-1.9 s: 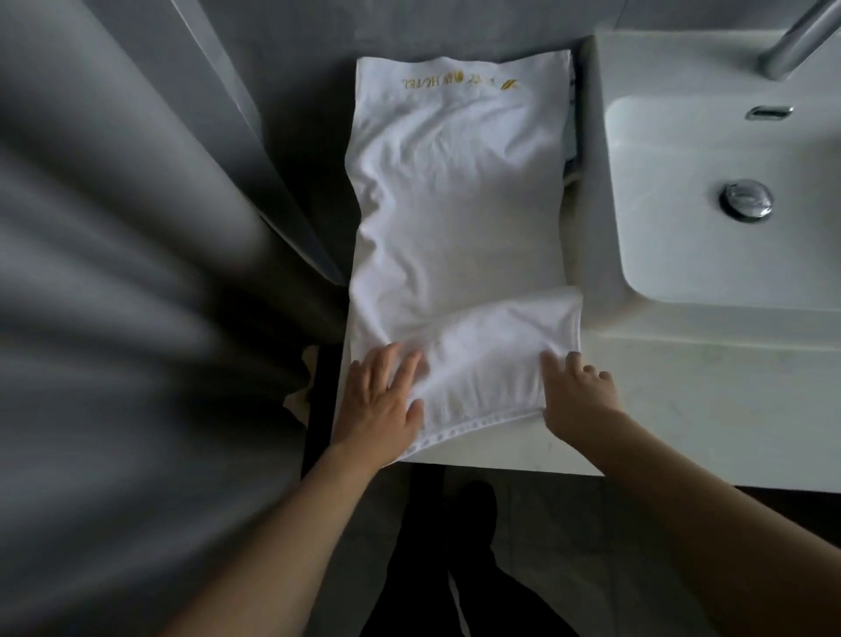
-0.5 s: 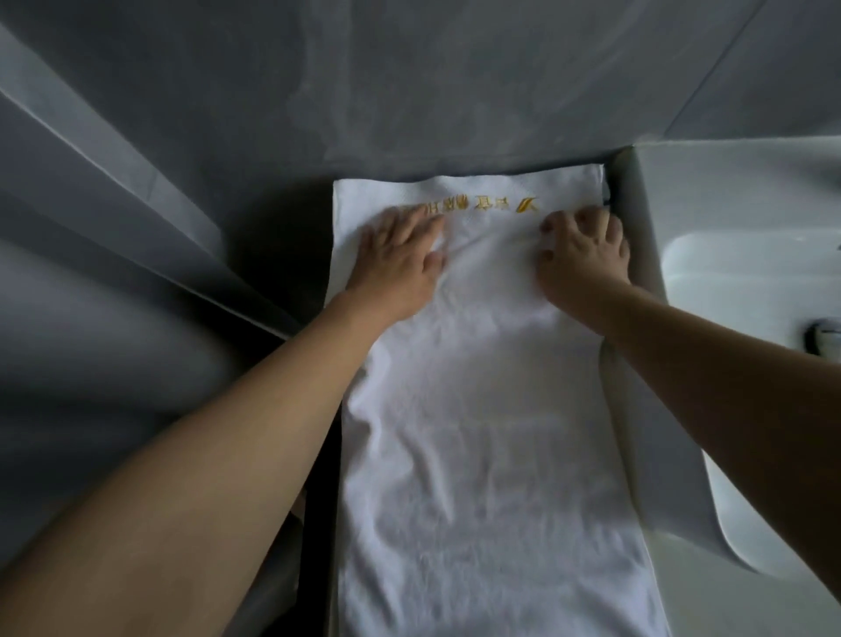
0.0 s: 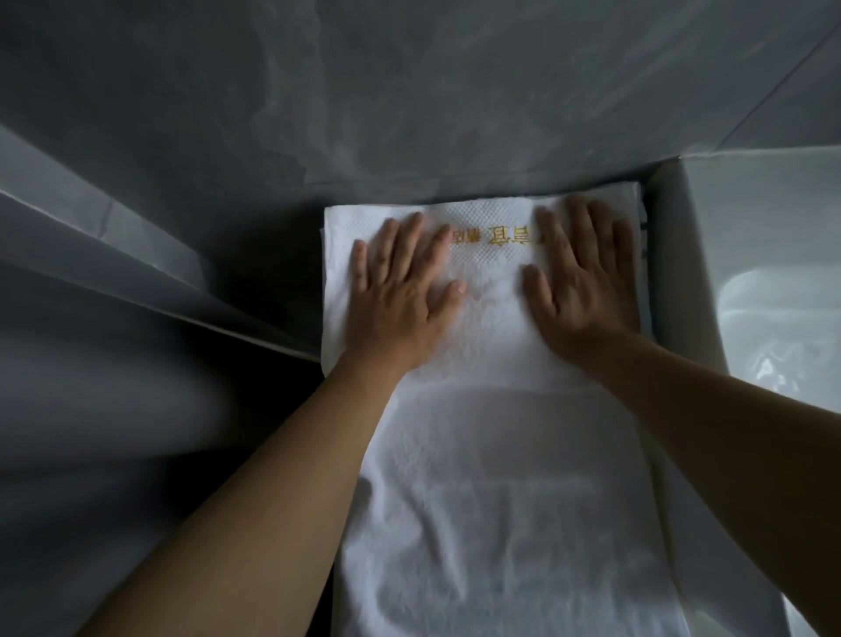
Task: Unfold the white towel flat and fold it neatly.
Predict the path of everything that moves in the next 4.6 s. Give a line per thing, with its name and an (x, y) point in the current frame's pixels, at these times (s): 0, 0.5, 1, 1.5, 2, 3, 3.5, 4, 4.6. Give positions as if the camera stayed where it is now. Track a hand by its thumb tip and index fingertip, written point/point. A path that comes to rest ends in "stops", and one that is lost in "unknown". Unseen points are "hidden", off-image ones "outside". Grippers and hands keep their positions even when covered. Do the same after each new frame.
white towel with gold hotel logo: (497, 440) (499, 425) (505, 439) (502, 446) (507, 444) (511, 461) (503, 466) (509, 465) (509, 475)
left hand: (457, 285)/(444, 226) (451, 284)/(437, 225) (451, 281)/(435, 221) (362, 311)/(322, 266) (491, 470)/(496, 406) (485, 457)/(476, 395) (360, 414)/(327, 395) (482, 453)/(467, 392) (479, 446)/(464, 387)
right hand: (529, 267)/(549, 212) (532, 270)/(551, 210) (533, 272)/(553, 208) (535, 273)/(555, 211) (535, 275)/(555, 213) (570, 434)/(586, 388) (575, 433)/(593, 392) (587, 425)/(613, 385) (630, 341)/(605, 321)

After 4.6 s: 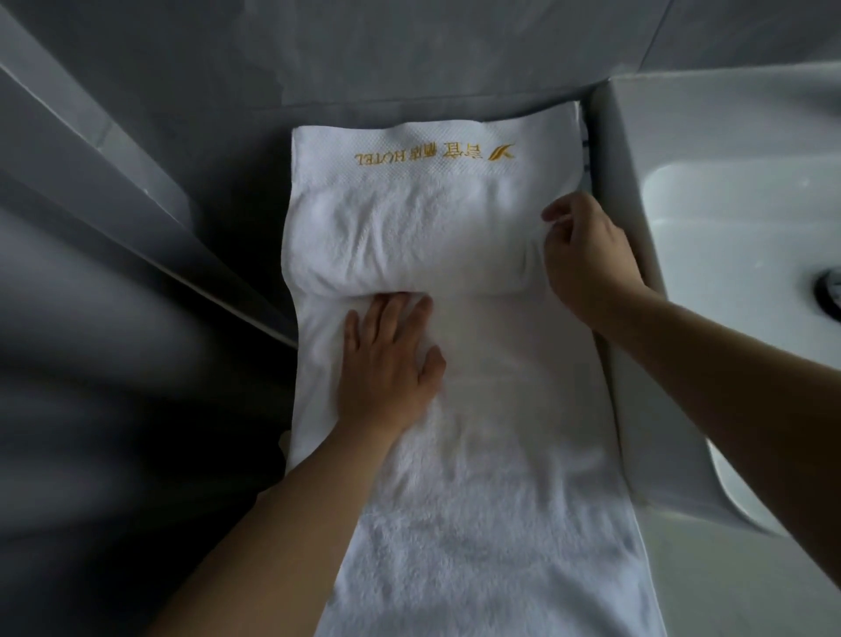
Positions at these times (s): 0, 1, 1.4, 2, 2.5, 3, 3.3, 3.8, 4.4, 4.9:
white towel with gold hotel logo: (460, 374) (457, 371) (457, 375) (451, 396) (454, 404) (451, 425) (452, 431) (448, 436) (450, 446) (451, 446)
left hand: (433, 349)/(422, 300) (431, 348)/(419, 298) (435, 348)/(421, 292) (404, 447)/(393, 384) (399, 447)/(387, 385) outside/(392, 546) outside/(378, 562) (396, 611)/(373, 529) outside/(268, 603) outside
right hand: (565, 226)/(545, 216) (502, 312)/(518, 239) (489, 374)/(494, 319) (499, 359)/(501, 312) (521, 524)/(529, 449) (545, 623)/(552, 536) outside/(564, 553) outside/(554, 550) outside/(684, 621) outside

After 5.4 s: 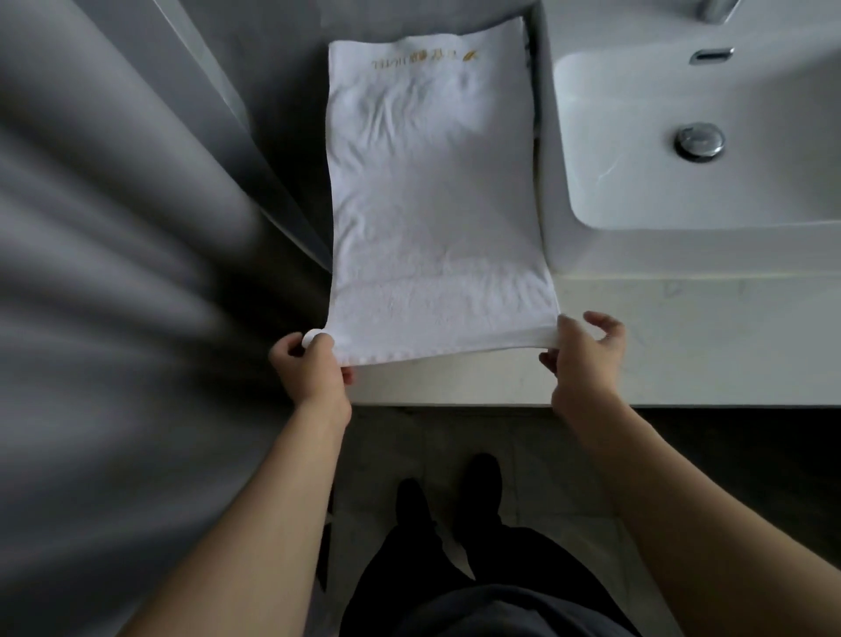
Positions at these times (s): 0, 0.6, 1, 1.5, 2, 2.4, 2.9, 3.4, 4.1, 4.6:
white towel with gold hotel logo: (438, 210) (436, 164) (436, 116) (435, 121) (430, 111) (431, 120) (435, 124) stops
left hand: (328, 343)/(305, 333) (338, 193)/(325, 160) (328, 73)/(333, 77) (341, 45)/(343, 46) (354, 45)/(335, 36) (404, 83)/(401, 62) (388, 78)/(371, 51) (419, 200)/(419, 172) (388, 205)/(374, 178) (361, 200)/(370, 172)
right hand: (564, 321)/(582, 314) (556, 155)/(549, 162) (541, 26)/(547, 48) (530, 14)/(518, 26) (482, 28)/outside (442, 67)/(449, 41) (476, 68)/(490, 42) (458, 182)/(464, 168) (474, 214)/(492, 177) (507, 191)/(505, 189)

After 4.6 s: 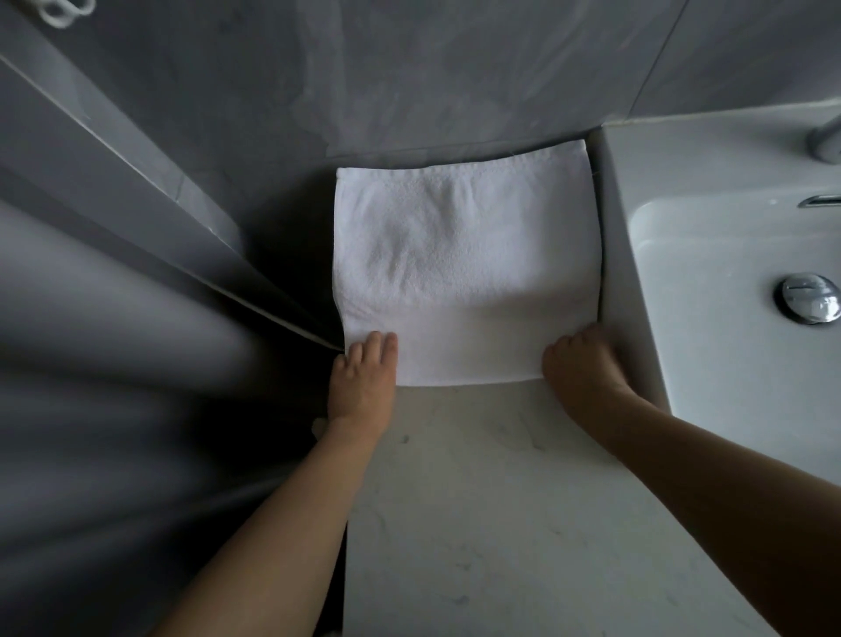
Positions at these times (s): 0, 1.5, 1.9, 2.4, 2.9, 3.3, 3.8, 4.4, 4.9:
white towel with gold hotel logo: (470, 273) (474, 213) (465, 217) (461, 214) (465, 225) (458, 225) (462, 217) stops
left hand: (381, 365)/(389, 326) (343, 174)/(335, 179) (341, 215)/(337, 241) (390, 216)/(384, 191) (419, 226)/(407, 187) (383, 225)/(366, 187) (342, 283)/(345, 288) (346, 228)/(347, 247) (349, 191)/(342, 202)
right hand: (566, 360)/(559, 349) (591, 155)/(594, 128) (489, 207)/(503, 169) (482, 202)/(495, 163) (496, 214)/(503, 171) (511, 217)/(524, 173) (540, 270)/(555, 280) (571, 214)/(574, 217) (548, 191)/(556, 193)

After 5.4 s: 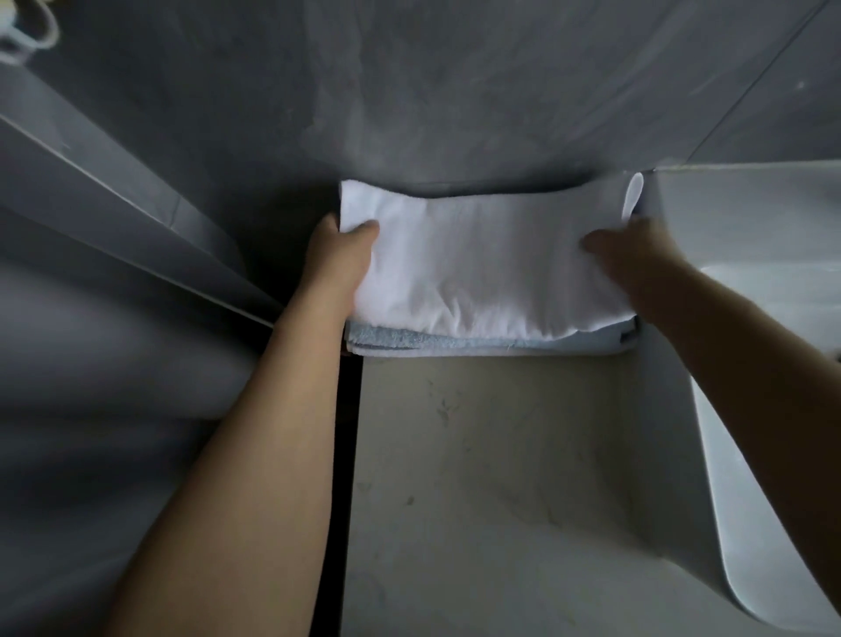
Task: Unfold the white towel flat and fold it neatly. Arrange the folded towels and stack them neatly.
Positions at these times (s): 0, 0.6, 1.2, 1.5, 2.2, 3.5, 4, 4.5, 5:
white towel with gold hotel logo: (486, 265) (612, 414) outside outside outside outside stops
light blue towel: (486, 344) (486, 344) (486, 344) (486, 344) (486, 344) (486, 344) (486, 344) (486, 344) (499, 281)
left hand: (373, 219)/(366, 219) (542, 350)/(510, 351) outside outside outside outside outside (724, 456)/(670, 418) (397, 361)/(400, 345)
right hand: (584, 239)/(594, 237) (745, 390)/(817, 444) outside outside outside outside outside outside (572, 349)/(561, 345)

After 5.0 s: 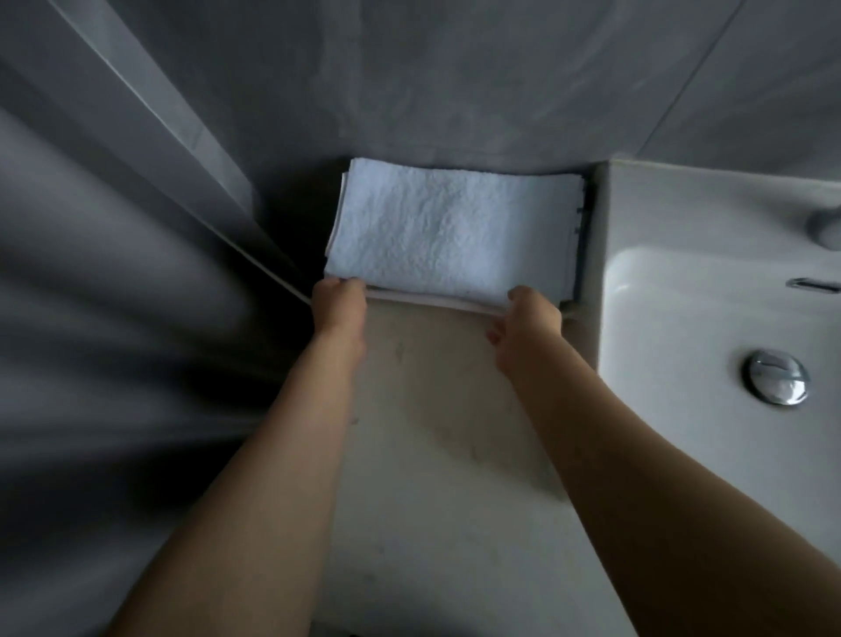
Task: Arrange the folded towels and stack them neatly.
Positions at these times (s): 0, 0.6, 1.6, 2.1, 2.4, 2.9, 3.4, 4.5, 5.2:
light blue towel: (457, 232) (454, 224) (478, 244) outside outside outside outside outside hidden
left hand: (361, 289)/(367, 279) (364, 243)/(356, 250) (397, 201)/(402, 203) (760, 381)/(785, 413) outside outside outside outside (403, 321)/(383, 293)
right hand: (508, 298)/(504, 299) (522, 243)/(543, 250) (586, 215)/(583, 214) outside outside outside outside outside (543, 330)/(542, 311)

